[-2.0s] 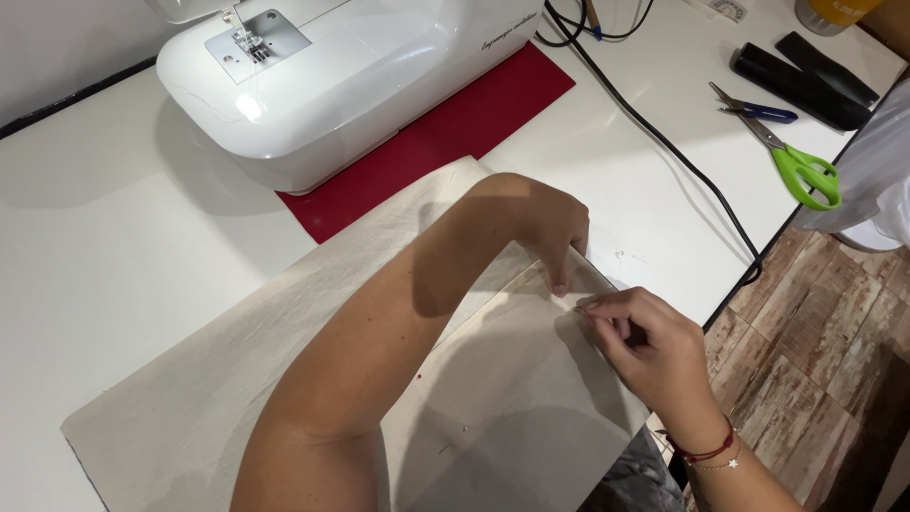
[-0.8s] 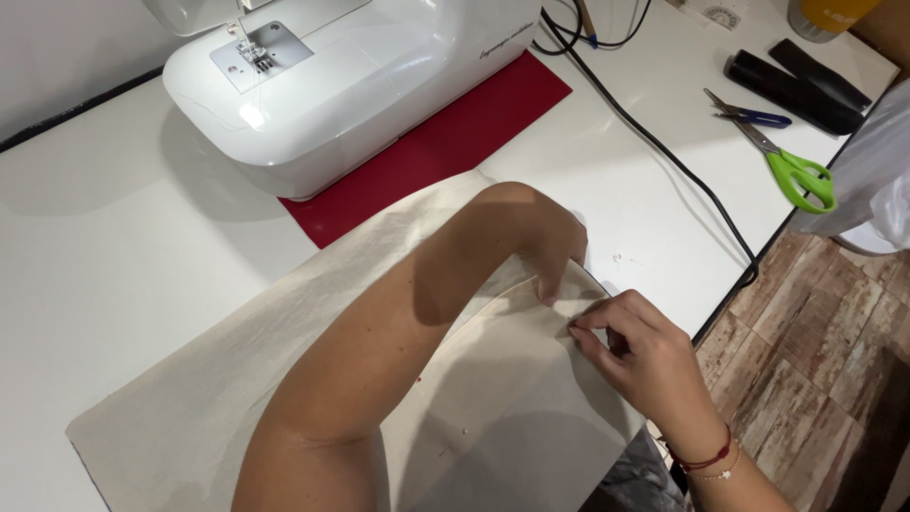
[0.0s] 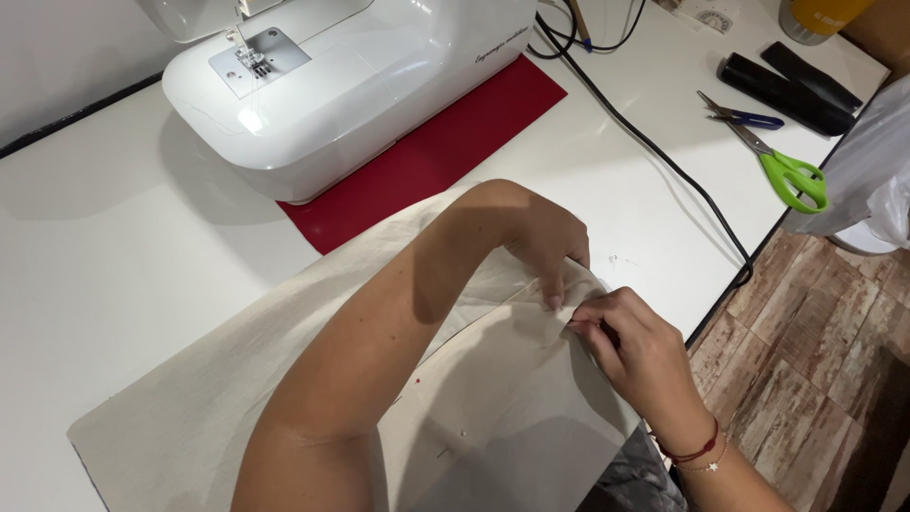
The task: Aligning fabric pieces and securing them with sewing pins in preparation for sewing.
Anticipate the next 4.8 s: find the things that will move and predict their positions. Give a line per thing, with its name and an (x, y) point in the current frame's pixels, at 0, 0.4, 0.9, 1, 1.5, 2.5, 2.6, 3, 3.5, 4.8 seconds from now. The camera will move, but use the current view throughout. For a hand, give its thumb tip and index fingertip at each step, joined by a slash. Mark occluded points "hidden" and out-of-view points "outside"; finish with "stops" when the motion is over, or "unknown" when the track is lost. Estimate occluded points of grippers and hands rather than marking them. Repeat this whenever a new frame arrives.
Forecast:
left hand: (553, 307)/(571, 290) (532, 271)/(547, 257) (554, 261)/(544, 260) (556, 262)/(545, 260) (572, 279)/(570, 275) (578, 272)/(598, 204) (576, 268)/(593, 198) (566, 257)/(591, 197) (585, 339)/(576, 280) outside
right hand: (578, 320)/(575, 317) (582, 330)/(587, 317) (592, 334)/(591, 321) (593, 334)/(594, 321) (603, 300)/(597, 289) (597, 316)/(589, 296) (602, 327)/(593, 299) (611, 343)/(600, 305) (616, 344)/(611, 311) outside/(492, 491)

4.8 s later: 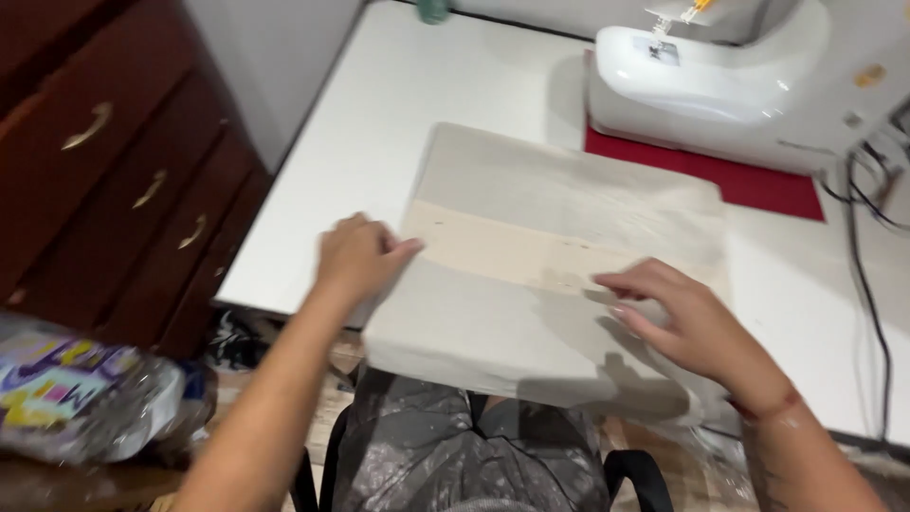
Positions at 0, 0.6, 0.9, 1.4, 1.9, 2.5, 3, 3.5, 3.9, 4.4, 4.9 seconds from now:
blue and cream layered fabric: (555, 263) (531, 288) (307, 143) (575, 223) (564, 265) (548, 251) stops
small tuft of thread scraps: hidden hidden hidden hidden hidden hidden hidden (718, 252) (738, 251) (740, 245) (810, 253)
left hand: (418, 243)/(393, 254) (366, 259)/(365, 232) outside/(107, 303) (328, 332)/(339, 333) (381, 334)/(382, 334) (466, 260)/(486, 212) (466, 260)/(499, 203) (460, 266)/(496, 208) (456, 270)/(493, 212) (455, 269)/(493, 214) (449, 271)/(488, 219)
right hand: (610, 310)/(596, 281) (354, 175)/(389, 212) outside (767, 229)/(744, 252) (694, 342)/(697, 287) (709, 268)/(702, 238) (746, 250)/(740, 250) (722, 247)/(719, 243) (743, 243)/(736, 247) (751, 236)/(744, 244) (826, 244)/(828, 244)

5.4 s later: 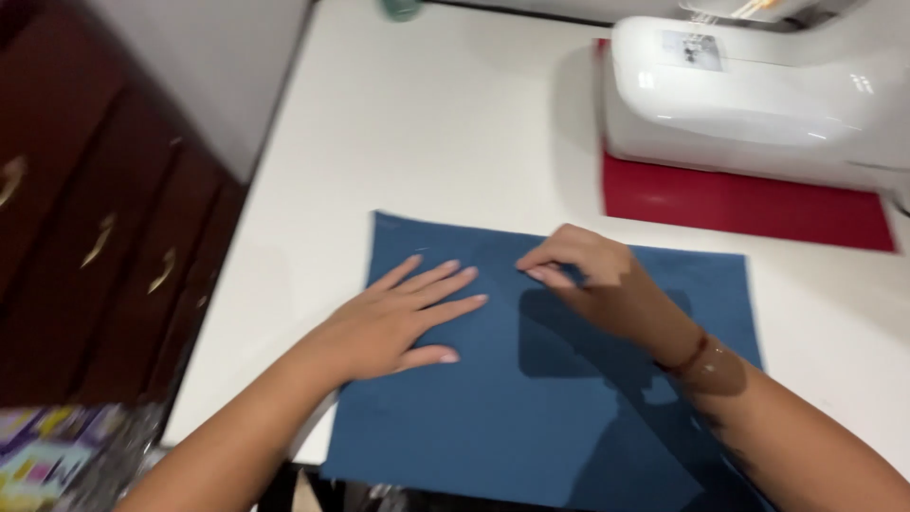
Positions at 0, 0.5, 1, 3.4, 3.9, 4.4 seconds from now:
small tuft of thread scraps: (519, 266) (425, 243) (426, 223) (878, 311) hidden hidden
short white thread scrap: (421, 250) (424, 246) (425, 225) (879, 312) hidden hidden
longer white thread scrap: (388, 220) (388, 220) (379, 216) (872, 313) hidden hidden
left hand: (456, 363)/(484, 302) (374, 230)/(377, 214) (365, 211)/(365, 213) (464, 384)/(489, 366) (431, 335)/(457, 320) (700, 392)/(731, 360)
right hand: (533, 273)/(523, 268) (430, 245)/(426, 245) (427, 224)/(429, 224) (883, 320)/(875, 311) outside unknown

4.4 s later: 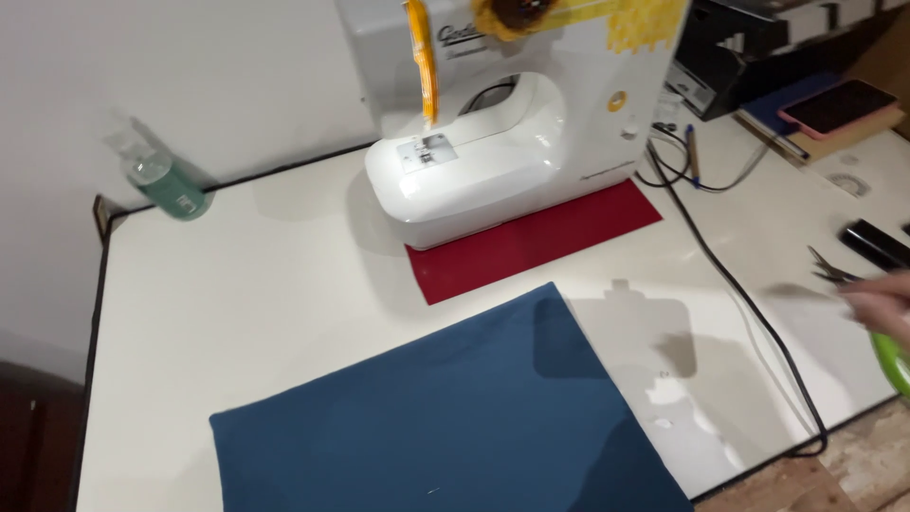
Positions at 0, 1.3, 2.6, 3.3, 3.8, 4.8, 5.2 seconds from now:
blue and cream layered fabric: (448, 448) (447, 465) (453, 451) (451, 453) (447, 456) (447, 488) (442, 478)
left hand: outside/(473, 460) (484, 342)/(476, 334) (502, 304)/(498, 307) (505, 302)/(497, 309) (496, 305)/(483, 316) (376, 374)/(377, 368) (379, 380)/(377, 365)

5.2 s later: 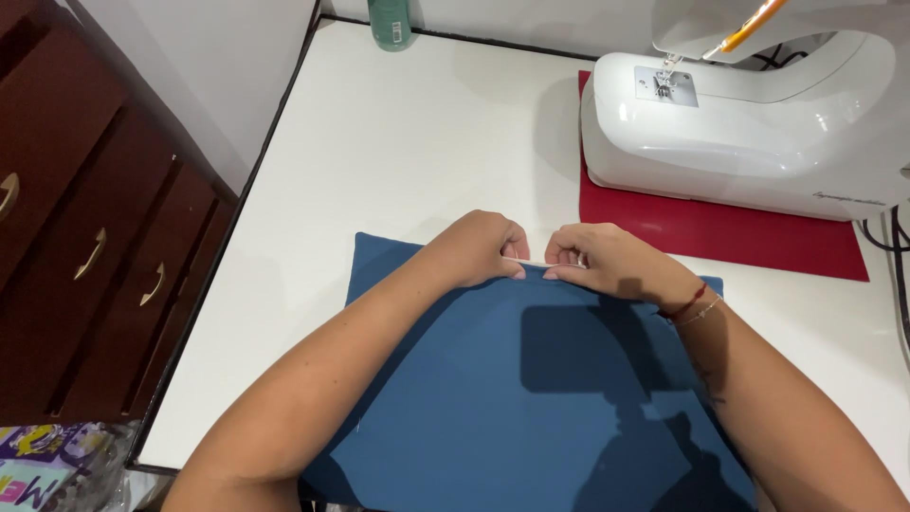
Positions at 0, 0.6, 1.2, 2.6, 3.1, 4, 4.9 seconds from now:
blue and cream layered fabric: (526, 391) (545, 351) (545, 334) (559, 408) stops
left hand: (519, 276)/(521, 264) (527, 240)/(509, 251) (499, 230)/(475, 245) (555, 301)/(558, 252) (427, 270)/(413, 217) (505, 321)/(522, 260) (505, 322)/(519, 260)
right hand: (552, 276)/(556, 273) (562, 244)/(558, 242) (558, 245)/(557, 237) (565, 314)/(569, 255) (664, 318)/(687, 257) outside outside

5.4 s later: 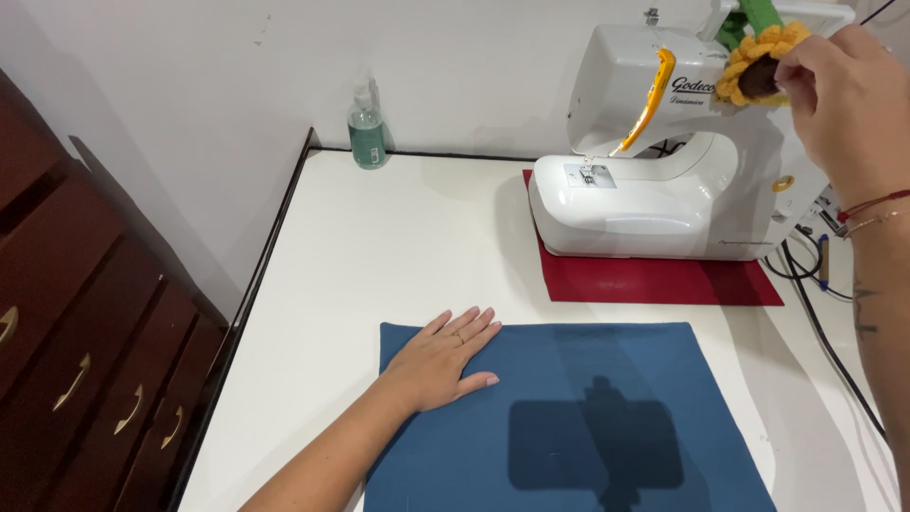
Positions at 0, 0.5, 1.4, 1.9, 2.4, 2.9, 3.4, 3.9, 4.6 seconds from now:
blue and cream layered fabric: (557, 441) (557, 441) (561, 440) (567, 433) (569, 434) (569, 427) (568, 424) (569, 425) (580, 456)
silver sewing pin: (778, 81) (648, 190) (461, 347) (461, 352) (460, 356) (458, 357) (460, 359) (455, 360) hidden
left hand: (495, 377)/(498, 322) (420, 316)/(422, 315) (438, 352)/(434, 343) (442, 357)/(435, 349) (447, 361)/(442, 351) (445, 366)/(447, 354) (441, 361)/(449, 354) (435, 362)/(452, 354) (559, 346)/(547, 351)

